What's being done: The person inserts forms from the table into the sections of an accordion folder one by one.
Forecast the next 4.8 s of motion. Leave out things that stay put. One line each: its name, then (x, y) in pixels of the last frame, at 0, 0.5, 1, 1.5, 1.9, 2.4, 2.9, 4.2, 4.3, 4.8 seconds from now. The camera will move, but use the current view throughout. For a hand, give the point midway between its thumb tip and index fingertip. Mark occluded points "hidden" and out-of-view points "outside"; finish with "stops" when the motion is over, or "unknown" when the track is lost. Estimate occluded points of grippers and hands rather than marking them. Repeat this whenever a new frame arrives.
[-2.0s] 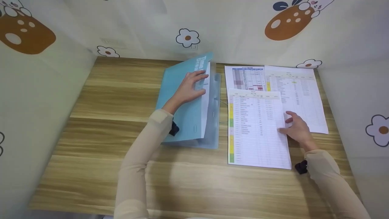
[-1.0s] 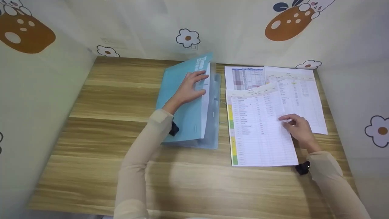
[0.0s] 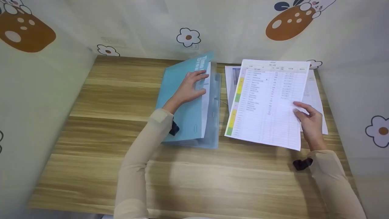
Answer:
printed form with yellow and green margin: (267, 102) (264, 98) (262, 95) (268, 90) (268, 90) (259, 94) (252, 99) (231, 102) (229, 102) (225, 98)
right hand: (293, 109) (287, 106) (283, 106) (288, 105) (288, 104) (280, 107) (271, 107) (253, 104) (252, 104) (247, 100)

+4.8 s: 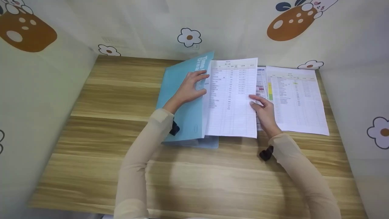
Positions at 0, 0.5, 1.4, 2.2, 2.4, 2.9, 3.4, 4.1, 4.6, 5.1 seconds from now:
printed form with yellow and green margin: (227, 98) (226, 100) (218, 100) (215, 103) (215, 103) (214, 106) (213, 106) (211, 104) (210, 105) (208, 106)
right hand: (249, 101) (247, 102) (234, 103) (224, 106) (223, 106) (218, 106) (217, 120) (212, 117) (209, 117) (205, 117)

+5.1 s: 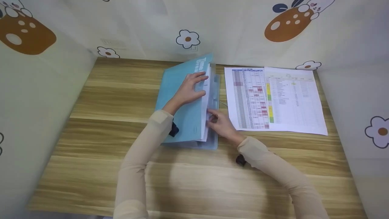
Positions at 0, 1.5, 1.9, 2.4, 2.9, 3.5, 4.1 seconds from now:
right hand: (204, 118) (242, 103) (267, 101) (303, 96) (317, 102) (316, 111) (314, 112)

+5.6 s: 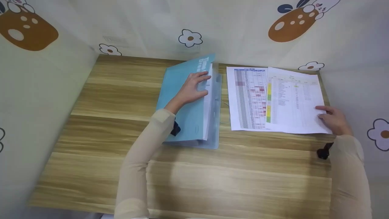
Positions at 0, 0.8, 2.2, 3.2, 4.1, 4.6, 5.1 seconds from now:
printed form with yellow and green margin and a yellow highlighted cell: (296, 101) (291, 99) (264, 90) (256, 93) (245, 98) (238, 102) (232, 104)
right hand: (315, 113) (314, 108) (283, 109) (271, 112) (263, 116) (258, 118) (252, 118)

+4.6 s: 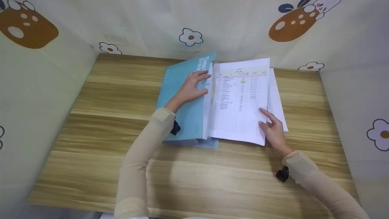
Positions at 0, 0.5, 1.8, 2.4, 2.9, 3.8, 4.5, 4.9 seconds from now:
printed form with yellow and green margin and a yellow highlighted cell: (238, 102) (232, 103) (219, 104) (216, 105) (214, 106) (213, 106) (209, 106) (208, 106)
right hand: (258, 118) (252, 117) (232, 118) (224, 119) (219, 119) (212, 118) (207, 120) (206, 121)

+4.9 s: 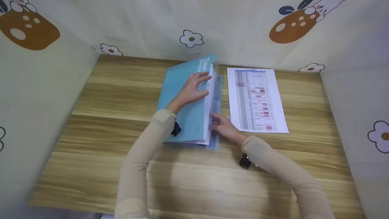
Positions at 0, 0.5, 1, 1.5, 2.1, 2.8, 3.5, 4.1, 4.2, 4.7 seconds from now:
right hand: (207, 122) (203, 124) (205, 124) (218, 118) (256, 98) (275, 100) stops

